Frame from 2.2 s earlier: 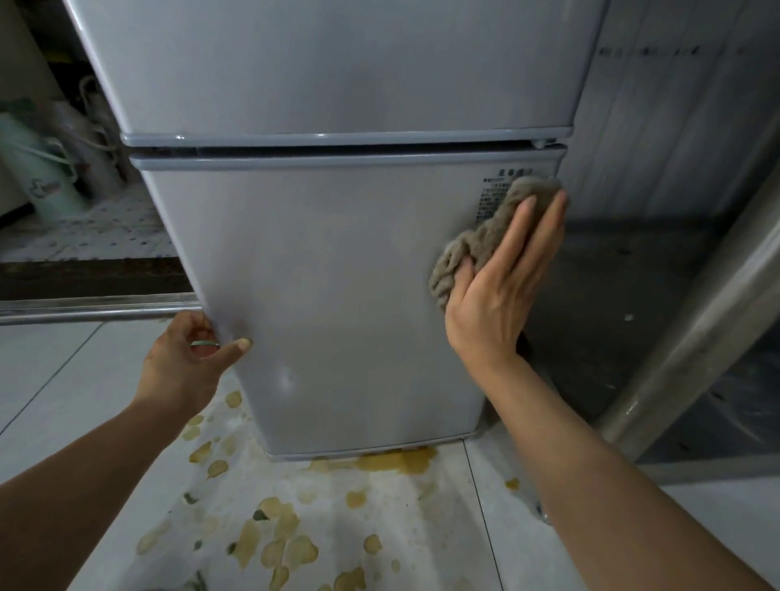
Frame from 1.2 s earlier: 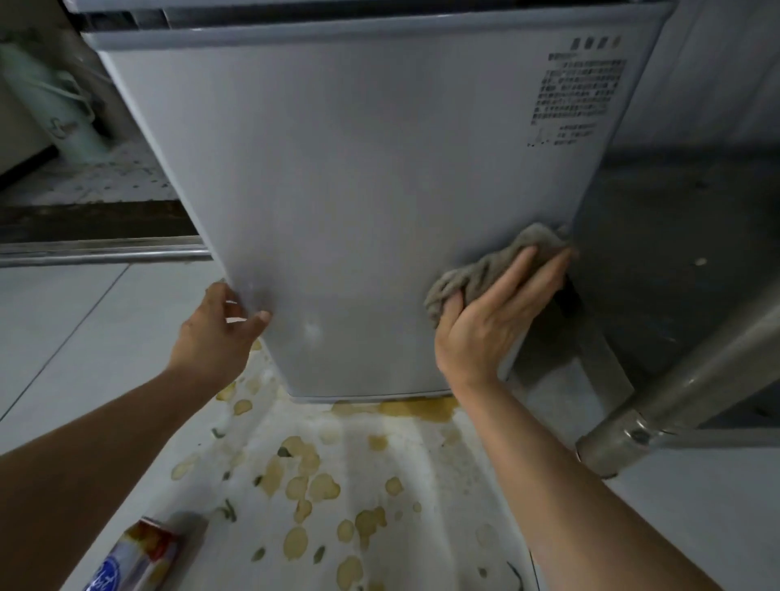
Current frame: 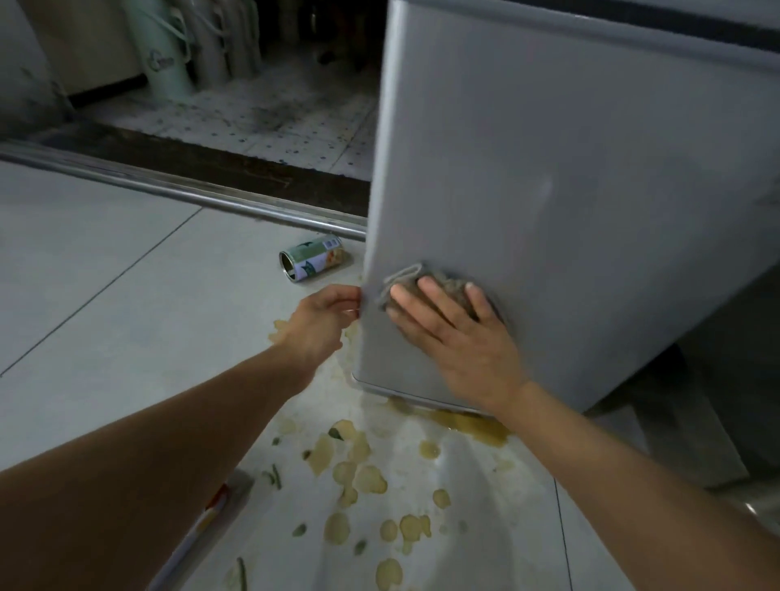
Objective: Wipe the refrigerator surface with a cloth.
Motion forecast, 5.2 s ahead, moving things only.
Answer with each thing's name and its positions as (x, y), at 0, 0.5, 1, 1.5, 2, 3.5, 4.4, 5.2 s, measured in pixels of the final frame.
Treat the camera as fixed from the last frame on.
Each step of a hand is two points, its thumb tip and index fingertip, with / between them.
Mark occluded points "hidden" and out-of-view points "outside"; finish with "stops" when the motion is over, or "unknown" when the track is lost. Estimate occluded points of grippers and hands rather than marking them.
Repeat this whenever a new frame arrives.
gray-brown cleaning cloth: (436, 296) (402, 168) (392, 334) (377, 352) (412, 325) (503, 401) (605, 351) (558, 418)
left hand: (350, 313)/(368, 295) (325, 317)/(342, 296) (288, 329)/(311, 316) (313, 340)/(329, 325) (343, 344)/(365, 323) (367, 332)/(361, 321) (369, 334)/(363, 323) (371, 340)/(361, 326)
right hand: (441, 324)/(395, 296) (389, 210)/(362, 156) (369, 371)/(344, 348) (383, 386)/(342, 366) (421, 340)/(380, 324) (526, 420)/(472, 405) (595, 364)/(626, 324) (563, 423)/(590, 399)

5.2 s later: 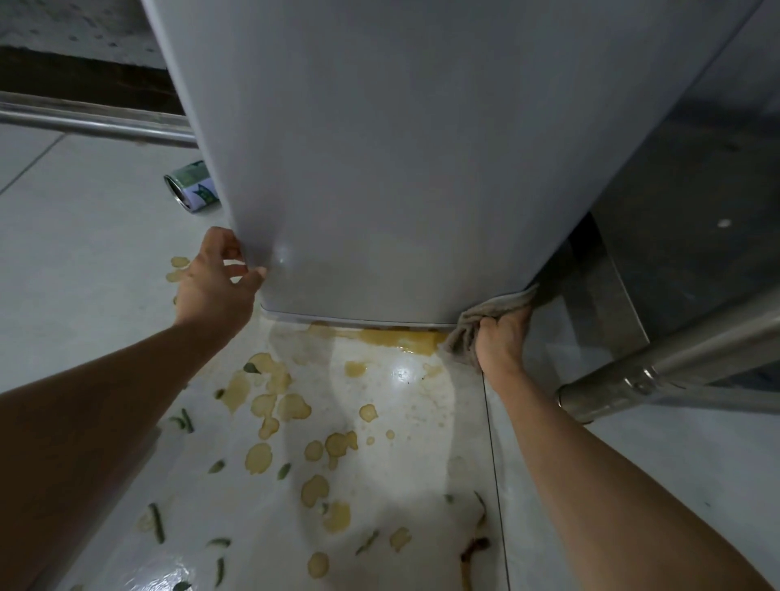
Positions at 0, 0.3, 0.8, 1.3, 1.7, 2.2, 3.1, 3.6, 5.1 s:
gray-brown cleaning cloth: (485, 319) (481, 328) (389, 322) (290, 314) (207, 301) (362, 240) hidden hidden (569, 203)
left hand: (262, 263)/(246, 247) (263, 263)/(247, 246) (261, 261)/(243, 247) (226, 266)/(245, 246) (141, 234)/(162, 212) (201, 113)/(208, 60) unknown
right hand: (489, 323)/(517, 295) (495, 328)/(519, 333) (403, 327)/(405, 321) (304, 309)/(312, 314) (210, 299)/(196, 282) (363, 239)/(385, 159) unknown

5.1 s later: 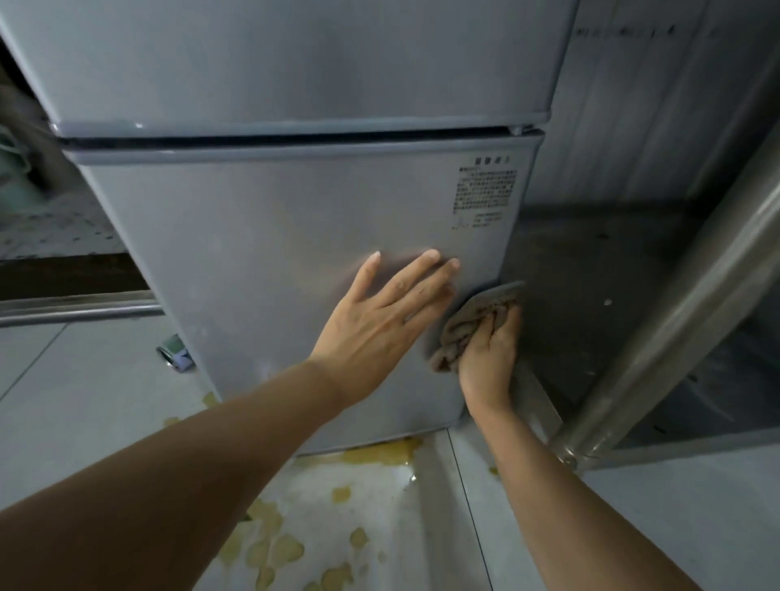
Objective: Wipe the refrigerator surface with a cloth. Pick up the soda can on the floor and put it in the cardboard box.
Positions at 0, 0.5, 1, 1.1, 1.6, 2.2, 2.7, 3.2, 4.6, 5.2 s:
gray-brown cleaning cloth: (473, 322) (455, 406) (459, 438) (465, 436) (455, 431) (462, 7) hidden outside outside outside
left hand: (392, 325)/(448, 287) (384, 358)/(435, 331) (380, 378)/(432, 336) (373, 389)/(427, 340) (286, 440)/(360, 355) unknown
right hand: (491, 311)/(504, 290) (467, 395)/(480, 370) (467, 419)/(475, 405) (467, 422)/(484, 404) (458, 392)/(473, 365) outside unknown

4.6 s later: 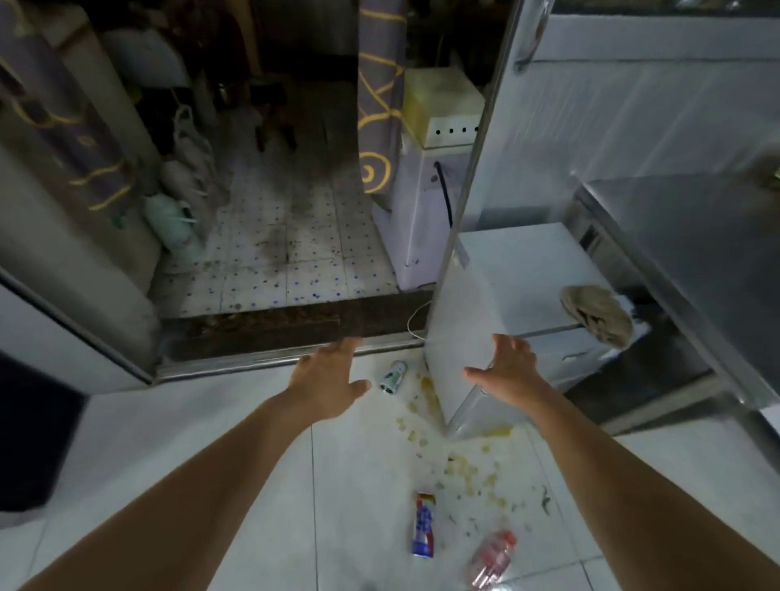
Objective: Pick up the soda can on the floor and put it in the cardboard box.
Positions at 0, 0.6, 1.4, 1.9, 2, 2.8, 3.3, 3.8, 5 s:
short green and white can: (394, 377) (394, 377) (394, 377) (396, 375) (397, 375) (406, 437) (422, 471) (426, 469) outside
tall blue, red and silver Pabst can: (423, 525) (423, 525) (423, 525) (423, 525) (423, 525) (423, 525) (423, 525) (430, 518) outside
left hand: (371, 376)/(361, 332) (373, 320)/(374, 296) (388, 363)/(397, 350) (397, 386)/(395, 362) (399, 386)/(396, 361) (395, 442)/(409, 424) (411, 475)/(426, 457) (413, 473)/(431, 454) outside
right hand: (461, 367)/(497, 336) (415, 320)/(446, 317) (397, 381)/(422, 386) (394, 416)/(415, 418) (393, 417)/(414, 418) (394, 475)/(419, 486) (416, 521)/(443, 523) (418, 517)/(442, 531) outside

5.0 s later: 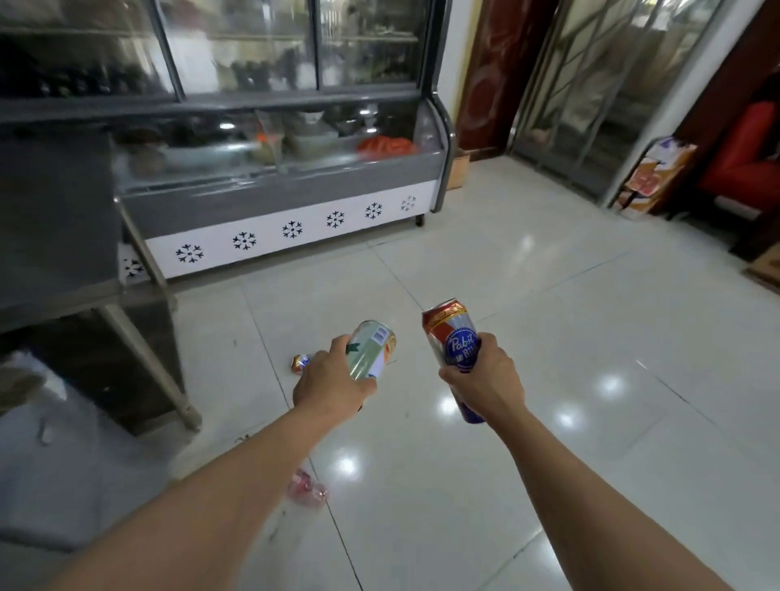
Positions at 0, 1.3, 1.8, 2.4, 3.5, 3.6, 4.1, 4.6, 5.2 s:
short green and white can: (368, 351) (544, 151) (546, 113) (540, 86) (491, 73) (485, 75) (459, 101) (445, 142) (437, 178)
tall blue, red and silver Pabst can: (459, 358) (594, 157) (591, 118) (566, 90) (506, 77) (500, 80) (472, 100) (456, 139) (446, 175)
left hand: (371, 376)/(348, 335) (555, 149)/(539, 141) (555, 109)/(543, 105) (548, 83)/(538, 79) (498, 68)/(489, 66) (492, 69)/(483, 69) (466, 92)/(457, 94) (450, 132)/(444, 136) (441, 169)/(435, 173)
right hand: (441, 367)/(472, 342) (586, 156)/(602, 150) (584, 117)/(596, 111) (563, 87)/(571, 82) (507, 73)/(509, 70) (501, 75)/(502, 73) (472, 94)/(473, 95) (454, 133)/(456, 135) (443, 170)/(446, 171)

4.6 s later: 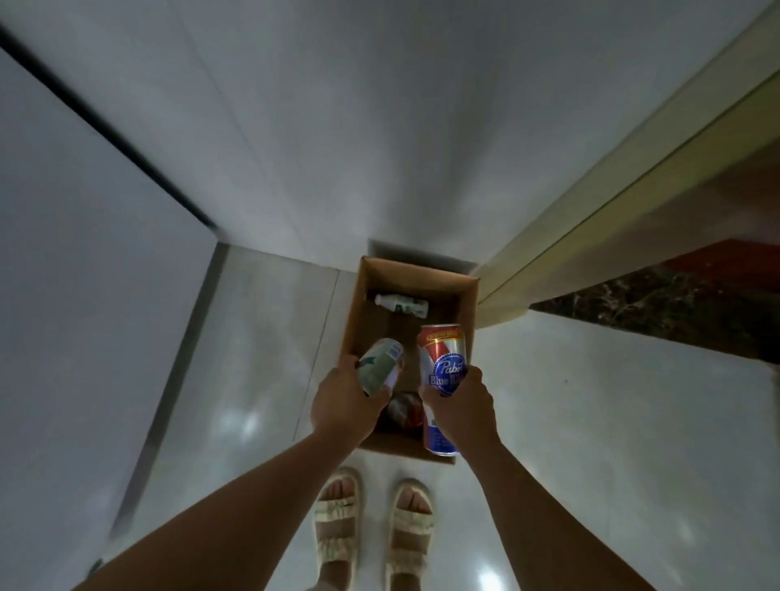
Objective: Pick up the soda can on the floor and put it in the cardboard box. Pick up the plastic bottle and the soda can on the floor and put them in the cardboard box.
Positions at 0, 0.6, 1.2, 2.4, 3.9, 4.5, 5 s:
tall blue, red and silver Pabst can: (444, 388) (413, 376) (415, 356) (415, 356) hidden hidden hidden
left hand: (393, 380)/(362, 361) (385, 370)/(362, 361) (394, 367)/(374, 350) unknown
right hand: (421, 386)/(462, 369) (397, 372)/(426, 366) (403, 378)/(438, 357) unknown

